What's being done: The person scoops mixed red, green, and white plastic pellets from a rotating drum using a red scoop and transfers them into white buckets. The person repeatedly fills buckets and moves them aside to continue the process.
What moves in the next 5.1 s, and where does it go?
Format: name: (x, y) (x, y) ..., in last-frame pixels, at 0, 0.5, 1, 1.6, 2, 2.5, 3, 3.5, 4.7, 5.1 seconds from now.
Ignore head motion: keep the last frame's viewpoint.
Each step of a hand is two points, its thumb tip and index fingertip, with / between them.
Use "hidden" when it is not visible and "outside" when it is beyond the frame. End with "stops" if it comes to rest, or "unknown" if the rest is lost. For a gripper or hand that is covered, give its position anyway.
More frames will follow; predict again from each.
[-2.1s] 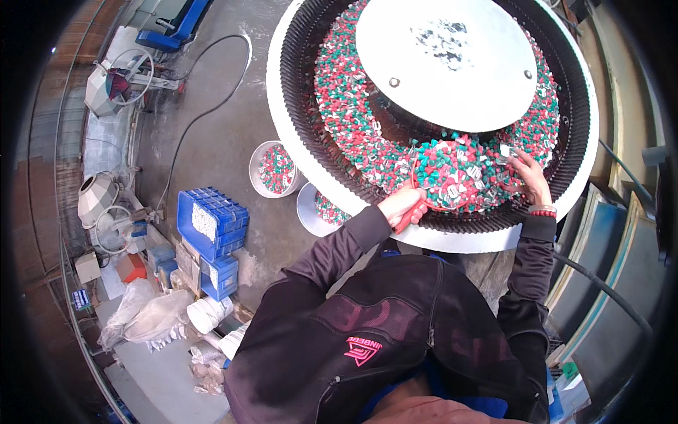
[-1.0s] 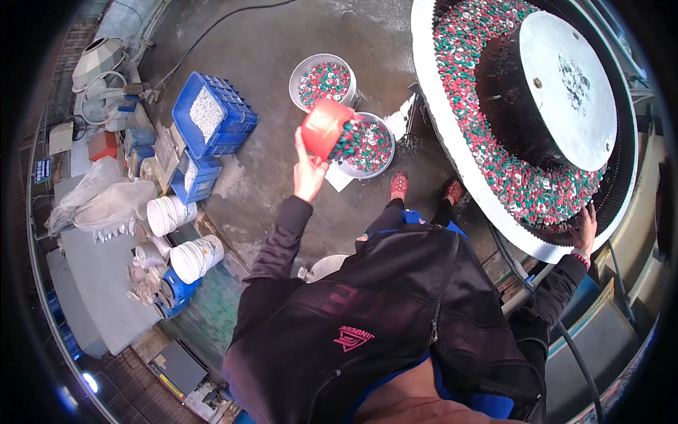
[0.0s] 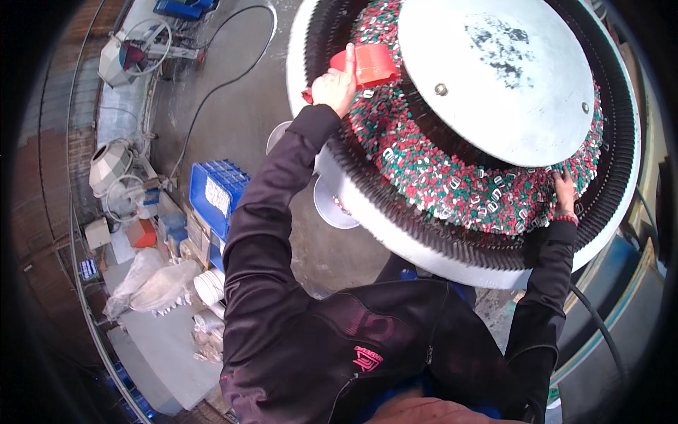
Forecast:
red plastic scoop: (363, 66) (416, 162) (488, 199) (365, 211) (270, 220) (290, 208) (270, 117) (372, 99) (431, 218) (276, 233)
left hand: (341, 81)/(341, 45) (411, 185)/(397, 169) (463, 213)/(465, 208) (342, 246)/(346, 242) (268, 249)/(268, 240) (299, 234)/(283, 217) (274, 151)/(231, 141) (363, 118)/(354, 90) (400, 244)/(402, 239) (272, 261)/(272, 254)
right hand: (555, 170)/(563, 165) (480, 174)/(483, 171) (541, 197)/(536, 189) (564, 203)/(575, 188) (566, 202)/(577, 189) (590, 229)/(602, 215) (583, 206)/(590, 194) (547, 168)/(554, 169) (556, 207)/(561, 194) (561, 202)/(565, 190)

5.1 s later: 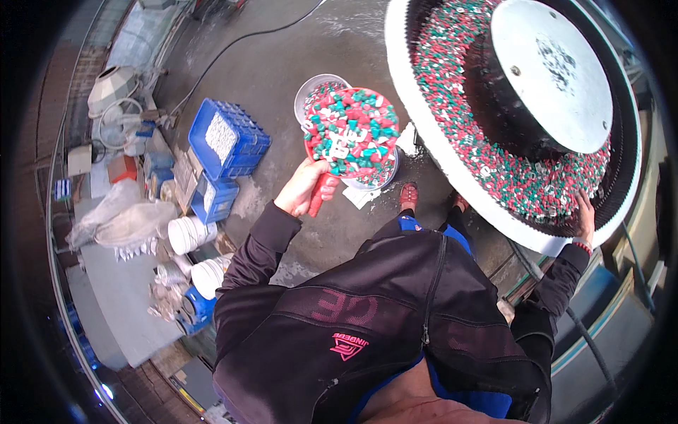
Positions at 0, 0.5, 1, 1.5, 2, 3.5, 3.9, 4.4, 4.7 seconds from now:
red plastic scoop: (351, 135) (325, 147) (320, 76) (444, 32) (484, 150) (318, 137) (331, 141) (392, 26) (450, 18)
left hand: (334, 166)/(334, 161) (324, 175)/(312, 149) (331, 103)/(287, 91) (430, 37)/(439, 16) (480, 167)/(474, 156) (321, 166)/(295, 142) (330, 169)/(322, 146) (377, 55)/(342, 21) (436, 25)/(444, 4)
right hand: (578, 194)/(579, 189) (585, 207)/(587, 202) (590, 210)/(591, 207) (575, 185)/(581, 184) (513, 161)/(511, 167) (579, 202)/(585, 192) (597, 218)/(606, 210) (593, 202)/(597, 197) (576, 180)/(584, 182)

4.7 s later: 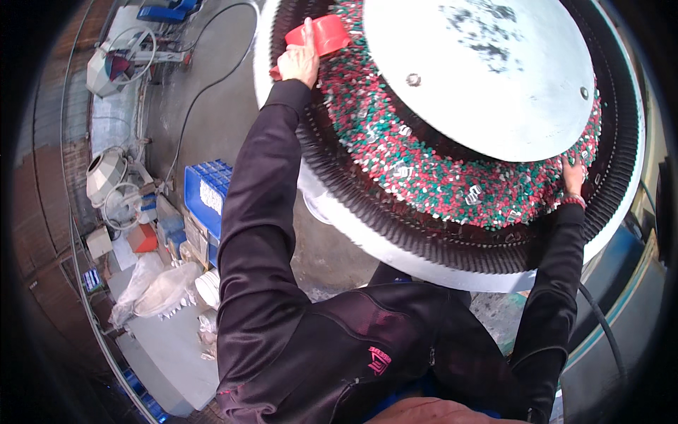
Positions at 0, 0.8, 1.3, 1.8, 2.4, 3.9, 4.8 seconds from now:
red plastic scoop: (320, 36) (457, 193) (467, 210) (275, 221) (263, 212) (411, 171) (377, 212)
left hand: (309, 54)/(303, 25) (458, 207)/(453, 207) (440, 223)/(442, 219) (267, 253)/(272, 248) (272, 237)/(248, 221) (409, 196)/(402, 186) (350, 245)/(351, 246)
right hand: (563, 157)/(574, 154) (494, 174)/(489, 177) (569, 195)/(582, 172) (548, 183)/(561, 160) (561, 221)/(575, 197) (457, 164)/(456, 170) (556, 192)/(561, 174)

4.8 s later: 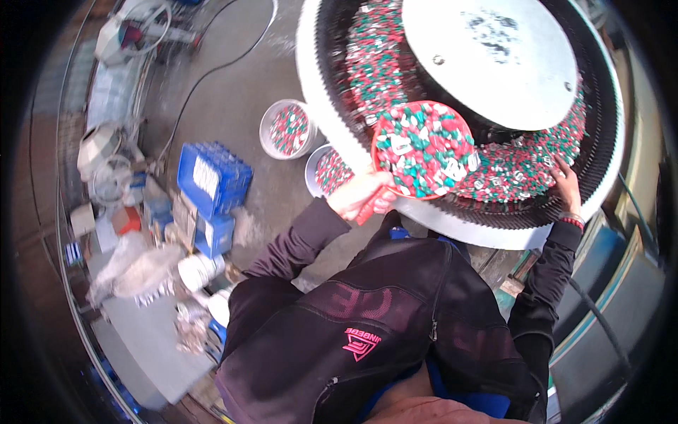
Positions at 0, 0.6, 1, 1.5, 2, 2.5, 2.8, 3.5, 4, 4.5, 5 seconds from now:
red plastic scoop: (422, 152) (266, 179) (297, 173) (262, 235) (269, 326) (250, 359) (256, 360) (264, 347) (259, 348) (233, 335) (214, 300)
white plastic bucket: (219, 308) (219, 308) (219, 308) (219, 308) (219, 308) (219, 308) (219, 308) (219, 308) (214, 316) (175, 322) (195, 276)
left hand: (395, 181)/(395, 183) (271, 202)/(255, 186) (305, 199)/(292, 177) (271, 243)/(269, 241) (273, 327)/(276, 324) (254, 358)/(254, 356) (257, 359)/(256, 357) (265, 347)/(263, 347) (260, 349)/(260, 350) (235, 329)/(237, 329) (221, 302)/(223, 305)
right hand: (551, 169)/(554, 157) (544, 191)/(549, 177) (563, 228)/(572, 215) (530, 150)/(537, 129) (304, 161)/(302, 145) (229, 220)/(227, 207) (190, 240)/(193, 229) (223, 302)/(228, 294) (216, 307)/(217, 304) (189, 325)/(187, 319) (225, 296)/(227, 291)

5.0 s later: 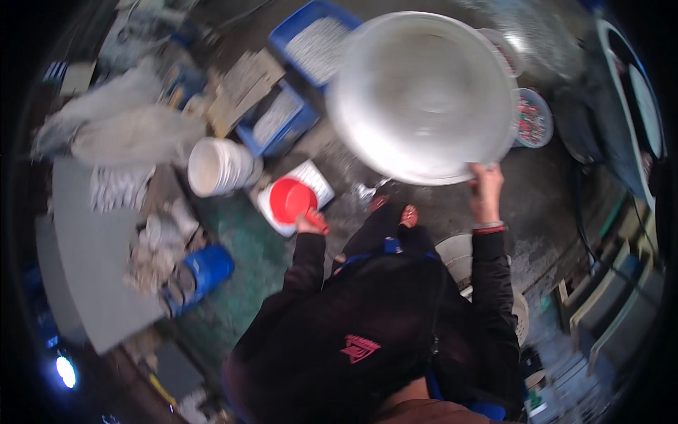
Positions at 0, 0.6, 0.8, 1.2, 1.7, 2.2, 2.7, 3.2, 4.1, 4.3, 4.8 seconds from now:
red plastic scoop: (292, 201) (305, 239) (319, 183) (439, 155) (505, 135) (499, 141) (530, 257) (544, 259) (622, 81) (609, 85) (621, 160)
white plastic bucket: (424, 98) (463, 139) (474, 153) (527, 209) (544, 185) (548, 158) (536, 204) (537, 183) (568, 181) stops
left hand: (305, 210)/(309, 215) (309, 248)/(312, 251) (321, 204)/(323, 207) (436, 174)/(437, 178) (507, 139)/(505, 151) (516, 152)/(492, 155) (537, 266)/(540, 268) (553, 268)/(552, 270) (619, 80)/(624, 70) (606, 91)/(610, 78) (624, 171)/(621, 173)
right hand: (471, 165)/(476, 158) (466, 172)/(469, 171) (482, 189)/(482, 190) (531, 246)/(531, 246) (570, 224)/(567, 217) (582, 182)/(575, 167) (563, 204)/(558, 191) (557, 191)/(562, 177) (647, 160)/(647, 158) (639, 160)/(640, 162) (631, 158)/(625, 161)

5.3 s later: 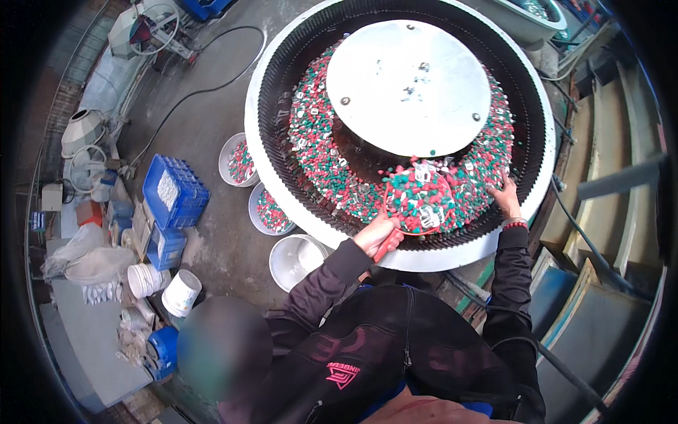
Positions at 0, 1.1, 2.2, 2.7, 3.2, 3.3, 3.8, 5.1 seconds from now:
red plastic scoop: (415, 201) (244, 291) (308, 138) (393, 205) (407, 205) (392, 211) (248, 279) (302, 116)
left hand: (400, 225)/(401, 218) (256, 308)/(231, 302) (306, 151)/(302, 127) (398, 216)/(400, 217) (390, 235)/(390, 222) (375, 244)/(370, 216) (254, 310)/(251, 305) (287, 132)/(286, 103)
right hand: (486, 190)/(501, 167) (508, 185)/(512, 172) (486, 175)/(496, 173) (416, 184)/(411, 185) (492, 185)/(497, 166) (492, 188)/(496, 171) (478, 190)/(480, 173) (502, 166)/(507, 164)

